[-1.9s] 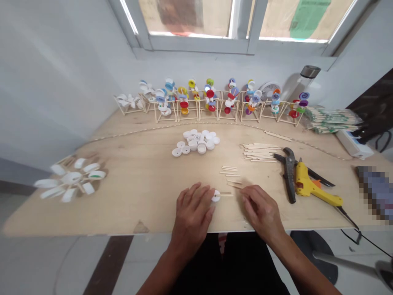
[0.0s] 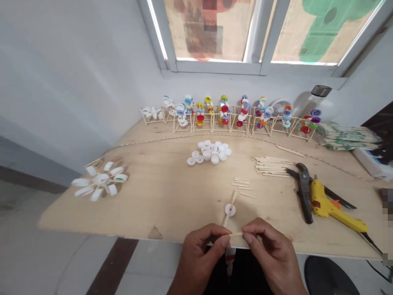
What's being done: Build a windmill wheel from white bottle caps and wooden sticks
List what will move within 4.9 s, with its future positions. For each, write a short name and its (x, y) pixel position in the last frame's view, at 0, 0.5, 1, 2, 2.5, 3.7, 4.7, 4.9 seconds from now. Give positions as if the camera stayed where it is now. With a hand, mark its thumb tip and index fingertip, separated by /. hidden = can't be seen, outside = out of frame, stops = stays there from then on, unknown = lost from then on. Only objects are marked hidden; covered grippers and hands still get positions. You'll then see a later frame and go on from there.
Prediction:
short wooden stick: (236, 234) (220, 216) (224, 212) (208, 200) (210, 204) (216, 211) stops
yellow hot glue gun: (325, 206) (325, 206) (325, 206) (325, 206) (320, 199) (247, 246) (244, 243) (244, 242)
left hand: (230, 237)/(233, 243) (213, 224)/(216, 224) (221, 221)/(225, 219) (206, 209)/(204, 208) (208, 212)/(208, 210) (213, 217)/(215, 214) (211, 217)/(214, 218) (210, 217)/(213, 218)
right hand: (246, 235)/(242, 238) (250, 227)/(245, 219) (236, 217)/(233, 205) (331, 219)/(332, 205) (334, 215)/(326, 199) (250, 254)/(244, 250) (246, 248)/(246, 254) (246, 247)/(246, 253)

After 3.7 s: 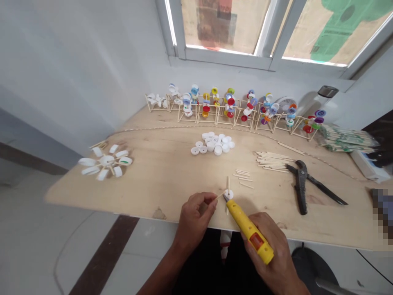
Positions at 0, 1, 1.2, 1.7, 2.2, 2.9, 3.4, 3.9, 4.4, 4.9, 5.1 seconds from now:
yellow hot glue gun: (247, 228) (243, 226) (243, 225) (246, 222) (287, 234) (324, 194) (317, 194) stops
left hand: (215, 202)/(217, 200) (214, 201)/(216, 203) (213, 201)/(215, 203) (212, 201)/(215, 203) (212, 198)/(213, 198) (215, 199)/(213, 197) (214, 198)/(216, 197) (214, 194)/(218, 196) (213, 192)/(217, 195) (218, 196)/(223, 203) (218, 199)/(222, 201)
right hand: (249, 235)/(243, 231) (245, 230)/(244, 235) (244, 230)/(244, 235) (247, 228)/(246, 233) (278, 237)/(274, 224) (325, 202)/(327, 195) (323, 206)/(326, 191) (248, 205)/(243, 190) (236, 201)/(232, 191) (227, 198)/(223, 196) (226, 199)/(223, 200)

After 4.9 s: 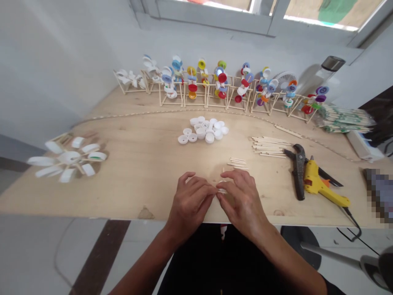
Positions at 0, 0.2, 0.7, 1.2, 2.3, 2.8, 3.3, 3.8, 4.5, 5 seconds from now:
short wooden stick: (219, 190) (217, 193) (210, 183) (214, 184) (215, 185) (215, 186) (214, 185) (215, 186) stops
left hand: (212, 192)/(218, 198) (211, 195)/(216, 197) (201, 184)/(204, 188) (206, 185)/(209, 189) (208, 185)/(211, 190) (207, 185)/(210, 191) (207, 185)/(209, 191) (207, 186)/(210, 192) (208, 190)/(212, 186) (224, 209)/(228, 187)
right hand: (222, 193)/(217, 190) (221, 194)/(217, 195) (239, 188)/(233, 177) (228, 193)/(227, 183) (228, 192)/(224, 183) (231, 193)/(227, 181) (231, 196)/(219, 188) (230, 197)/(219, 189) (248, 195)/(240, 185) (252, 197)/(246, 188)

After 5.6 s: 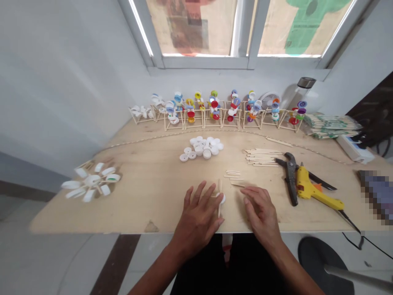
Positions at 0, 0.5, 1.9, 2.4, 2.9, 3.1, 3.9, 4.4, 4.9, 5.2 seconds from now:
short wooden stick: (238, 186) (237, 184) hidden hidden outside (214, 289) (223, 263) (229, 231) (221, 231) (221, 226)
left hand: (219, 216)/(223, 197) (214, 212)/(214, 216) unknown
right hand: (246, 200)/(240, 191) (242, 186)/(242, 189) unknown

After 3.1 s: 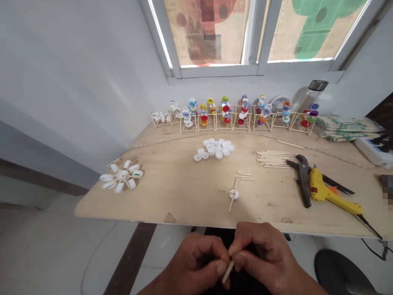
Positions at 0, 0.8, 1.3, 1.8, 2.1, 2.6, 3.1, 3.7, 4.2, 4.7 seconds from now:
short wooden stick: (228, 271) (236, 249) (242, 222) (233, 222) (234, 218) (236, 219) (232, 218) (230, 223) stops
left hand: (231, 269)/(227, 284) (239, 241)/(238, 252) (217, 226)/(219, 245) (229, 226)/(233, 225) (229, 223)/(236, 225) (229, 223)/(236, 225) (223, 218)/(227, 212) (226, 223)/(230, 230) (227, 226)/(231, 235) (226, 230)/(232, 229)
right hand: (232, 261)/(229, 271) (245, 243)/(243, 244) (248, 222)/(243, 223) (242, 225)/(237, 224) (241, 222)/(234, 220) (244, 222)/(236, 223) (245, 221)/(237, 223) (241, 228)/(232, 229) (238, 233)/(230, 234) (241, 232)/(233, 234)

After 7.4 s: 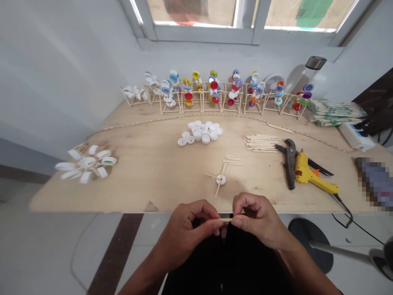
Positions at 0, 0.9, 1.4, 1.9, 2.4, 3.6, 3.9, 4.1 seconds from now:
short wooden stick: (226, 220) (210, 198) (214, 187) (212, 184) stops
yellow hot glue gun: (308, 174) (308, 174) (308, 174) (304, 173) (262, 208) (241, 207) stops
left hand: (221, 220)/(219, 229) (206, 203)/(205, 211) (211, 190)/(215, 189) (210, 188)/(212, 188) (213, 190)/(215, 192) stops
right hand: (231, 219)/(237, 220) (276, 196)/(275, 202) (318, 181)/(318, 167) (314, 182)/(312, 173) (260, 216)/(257, 212) (242, 213)/(245, 217) stops

